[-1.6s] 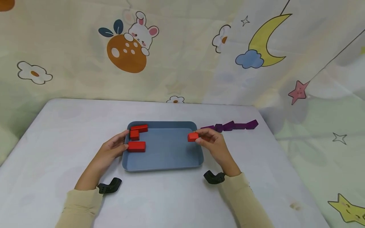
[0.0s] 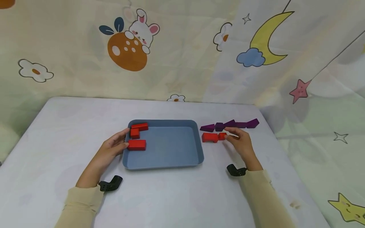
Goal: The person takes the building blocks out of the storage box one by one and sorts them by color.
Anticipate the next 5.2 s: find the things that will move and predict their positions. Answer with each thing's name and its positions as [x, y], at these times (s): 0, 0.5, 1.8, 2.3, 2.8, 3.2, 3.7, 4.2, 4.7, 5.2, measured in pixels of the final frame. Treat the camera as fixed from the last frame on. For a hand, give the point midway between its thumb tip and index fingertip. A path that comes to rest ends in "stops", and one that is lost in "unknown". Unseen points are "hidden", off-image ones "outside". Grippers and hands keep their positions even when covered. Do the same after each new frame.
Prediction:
thick red rectangular block: [137, 145] [137, 145] [137, 145] [137, 145] [153, 143] [177, 139] [207, 137] [232, 133] [238, 134] [236, 136]
right hand: [227, 133] [196, 136] [143, 143] [143, 144] [159, 141] [184, 137] [214, 136] [239, 133] [245, 133] [244, 135]

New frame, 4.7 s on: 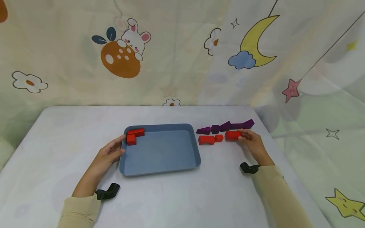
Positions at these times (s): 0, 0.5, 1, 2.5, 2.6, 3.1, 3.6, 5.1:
long thin red block: [136, 132] [136, 132] [136, 132] [135, 137] [136, 137] [155, 128] [190, 128] [246, 136]
right hand: [241, 134] [240, 136] [224, 128] [141, 137] [141, 136] [160, 126] [197, 126] [251, 136]

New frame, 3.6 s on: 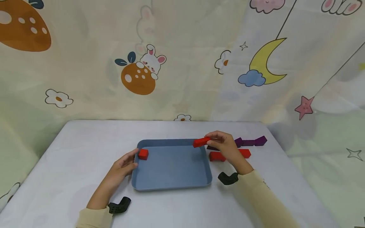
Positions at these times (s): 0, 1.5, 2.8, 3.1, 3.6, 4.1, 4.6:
long thin red block: [201, 142] [257, 151] stops
right hand: [208, 139] [263, 151] [203, 138] [185, 140] [162, 147] [146, 152] [143, 154]

